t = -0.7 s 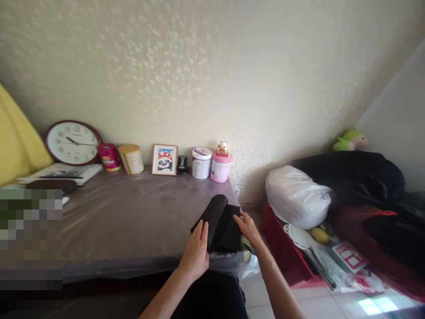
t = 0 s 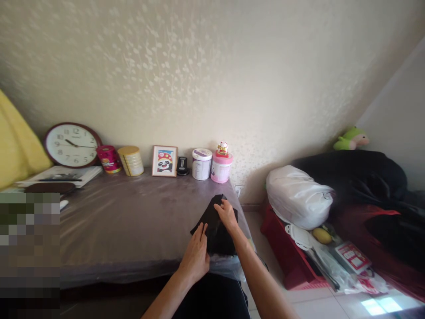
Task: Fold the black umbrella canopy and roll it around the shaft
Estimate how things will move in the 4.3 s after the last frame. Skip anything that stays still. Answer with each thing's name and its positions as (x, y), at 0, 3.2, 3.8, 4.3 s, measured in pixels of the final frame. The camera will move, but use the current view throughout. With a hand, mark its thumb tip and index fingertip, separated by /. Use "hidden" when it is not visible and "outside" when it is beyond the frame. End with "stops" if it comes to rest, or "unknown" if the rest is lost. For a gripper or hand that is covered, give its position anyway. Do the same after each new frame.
black folding umbrella: (215, 225) (209, 214) (209, 210) (213, 212)
right hand: (215, 204)/(218, 199) (213, 198)/(224, 193) (214, 197)/(225, 190) unknown

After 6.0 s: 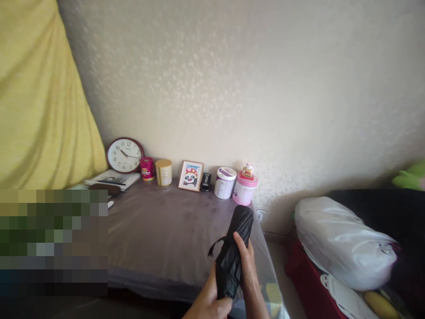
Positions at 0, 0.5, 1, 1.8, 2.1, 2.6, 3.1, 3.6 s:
black folding umbrella: (234, 250) (234, 252) (232, 248) (224, 248) stops
left hand: (231, 302)/(225, 259) (231, 306)/(229, 264) (229, 277)/(211, 244) (212, 274)/(220, 246) (211, 274)/(223, 250) (211, 282)/(217, 252) (202, 288)/(210, 254) (200, 286)/(213, 256)

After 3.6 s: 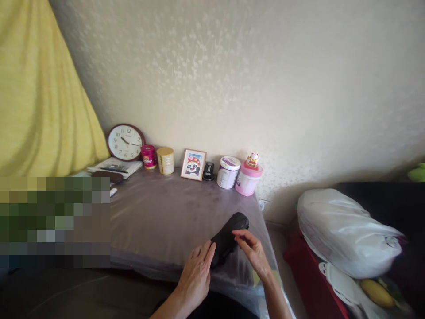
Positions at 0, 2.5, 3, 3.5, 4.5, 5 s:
black folding umbrella: (226, 239) (227, 230) (229, 235) (239, 244) (236, 244) (234, 243)
left hand: (202, 271)/(215, 244) (214, 254)/(208, 252) (208, 256)/(215, 236) (209, 263)/(217, 232) (209, 275)/(220, 250) (217, 275)/(226, 242)

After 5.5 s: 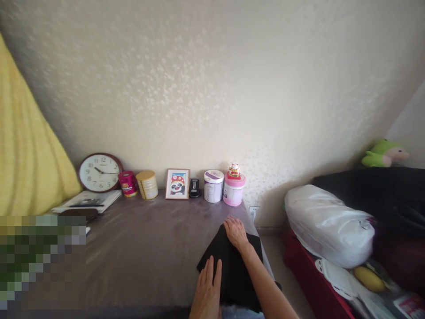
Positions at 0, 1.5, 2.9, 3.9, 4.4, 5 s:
left hand: (210, 313)/(219, 262) (211, 310)/(218, 261) (215, 303)/(216, 263) (212, 301)/(216, 261) (214, 302)/(216, 261) (212, 309)/(214, 262)
right hand: (225, 224)/(222, 223) (237, 243)/(235, 243) (214, 253)/(209, 255) (230, 228)/(227, 226) (259, 252)/(258, 254) (228, 235)/(228, 235)

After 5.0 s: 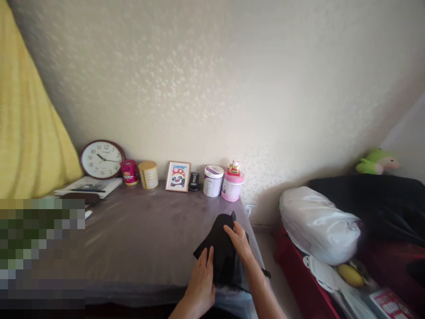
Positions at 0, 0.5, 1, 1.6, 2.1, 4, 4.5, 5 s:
left hand: (206, 290)/(210, 249) (206, 286)/(208, 256) (214, 278)/(214, 252) (207, 288)/(213, 248) (205, 288)/(211, 248) (209, 272)/(206, 241) (205, 279)/(207, 245) (205, 282)/(207, 246)
right hand: (225, 225)/(225, 226) (214, 228)/(217, 222) (212, 232)/(206, 231) (217, 222)/(211, 223) (217, 233)/(211, 231) (226, 252)/(228, 239) unknown

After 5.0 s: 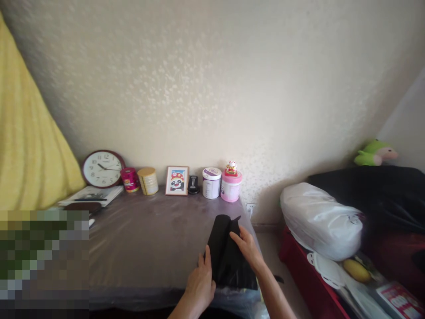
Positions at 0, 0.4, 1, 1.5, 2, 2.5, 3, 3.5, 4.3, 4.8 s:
left hand: (206, 283)/(207, 247) (207, 284)/(208, 251) (214, 290)/(218, 251) (208, 292)/(216, 251) (208, 291)/(212, 250) (206, 293)/(212, 248) (206, 290)/(211, 248) (205, 292)/(210, 250) (213, 281)/(217, 257) (210, 282)/(216, 253)

